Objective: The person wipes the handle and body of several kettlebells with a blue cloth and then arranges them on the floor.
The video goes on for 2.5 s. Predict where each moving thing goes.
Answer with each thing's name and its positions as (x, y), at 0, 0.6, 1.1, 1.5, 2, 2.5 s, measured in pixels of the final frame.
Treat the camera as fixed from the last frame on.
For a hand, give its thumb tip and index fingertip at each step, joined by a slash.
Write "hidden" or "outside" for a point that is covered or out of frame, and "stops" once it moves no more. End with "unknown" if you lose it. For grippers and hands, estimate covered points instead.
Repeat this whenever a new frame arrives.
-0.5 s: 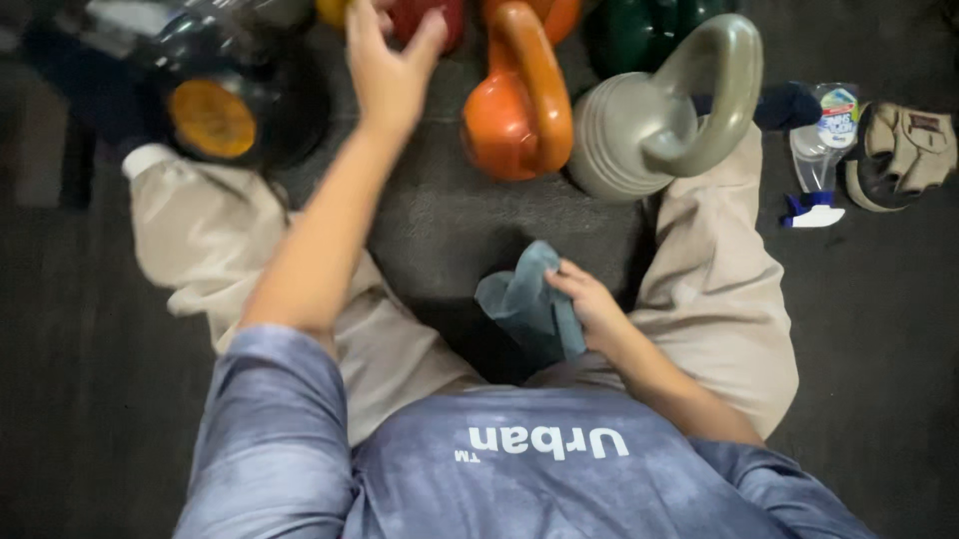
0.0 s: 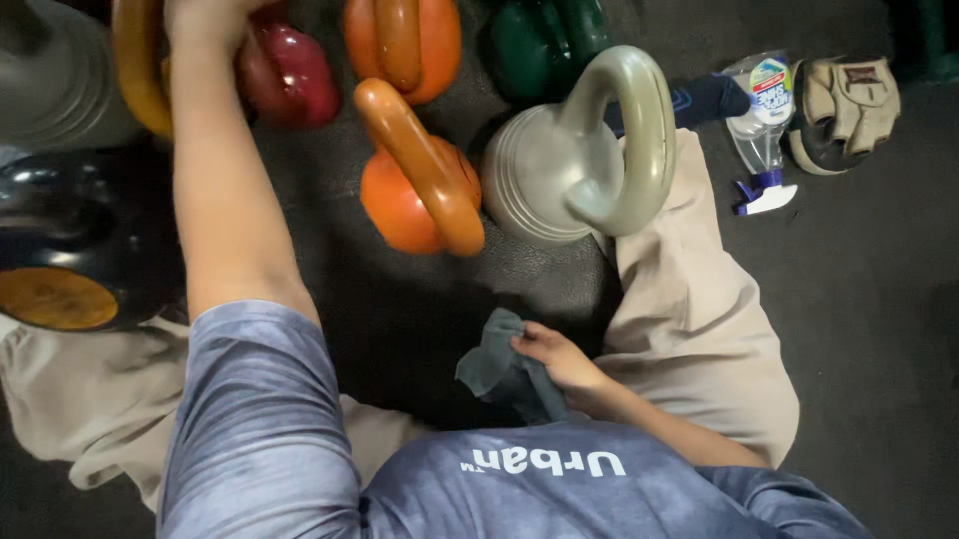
small red kettlebell: (285, 72) (343, 124) (381, 259) (458, 298) (490, 321) (473, 306)
blue cloth: (506, 367) (508, 356) (521, 304) (545, 291) (551, 313) (565, 292)
right hand: (511, 349)/(505, 336) (503, 333)/(495, 325) (513, 277)/(511, 268) (545, 259)/(544, 251) (545, 280)/(542, 274) (577, 256)/(571, 241)

